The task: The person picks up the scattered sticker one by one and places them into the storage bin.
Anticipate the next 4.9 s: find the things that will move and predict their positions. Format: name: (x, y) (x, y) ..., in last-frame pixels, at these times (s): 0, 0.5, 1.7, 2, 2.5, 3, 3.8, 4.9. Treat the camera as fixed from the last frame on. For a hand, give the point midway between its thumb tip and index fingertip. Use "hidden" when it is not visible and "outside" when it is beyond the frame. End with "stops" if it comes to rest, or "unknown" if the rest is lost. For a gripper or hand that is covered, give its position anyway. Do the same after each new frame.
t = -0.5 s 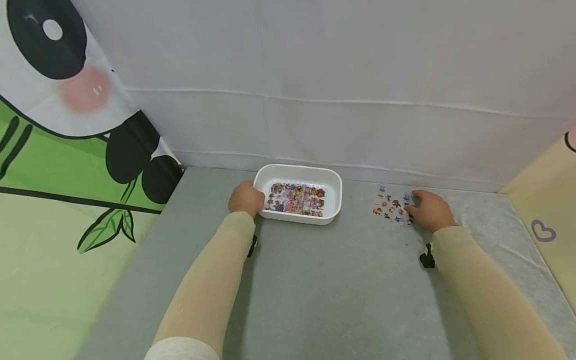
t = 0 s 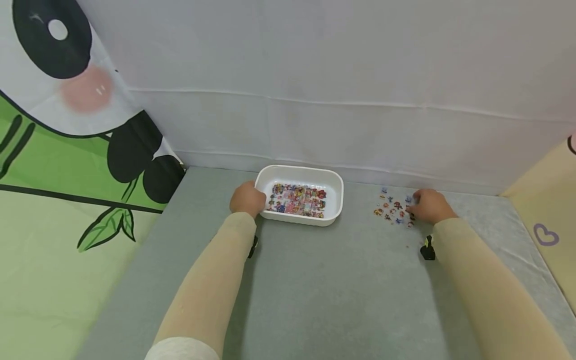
clear sheet of cartoon stickers: (396, 208) (396, 208) (395, 207) (395, 207) (395, 208) (395, 210) (393, 206) (355, 183)
right hand: (402, 202) (401, 203) (400, 204) (401, 206) (405, 202) (404, 202) (403, 196) (368, 185)

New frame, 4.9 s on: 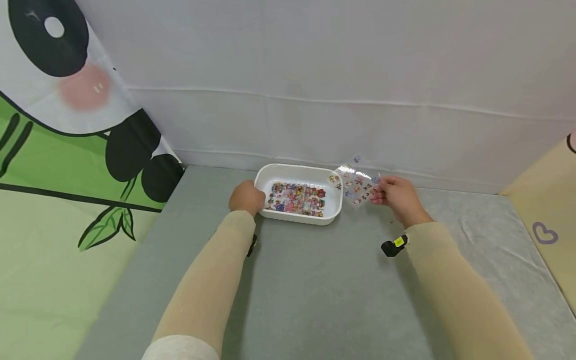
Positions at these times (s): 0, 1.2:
clear sheet of cartoon stickers: (355, 182) (318, 193)
right hand: (368, 184) (330, 181)

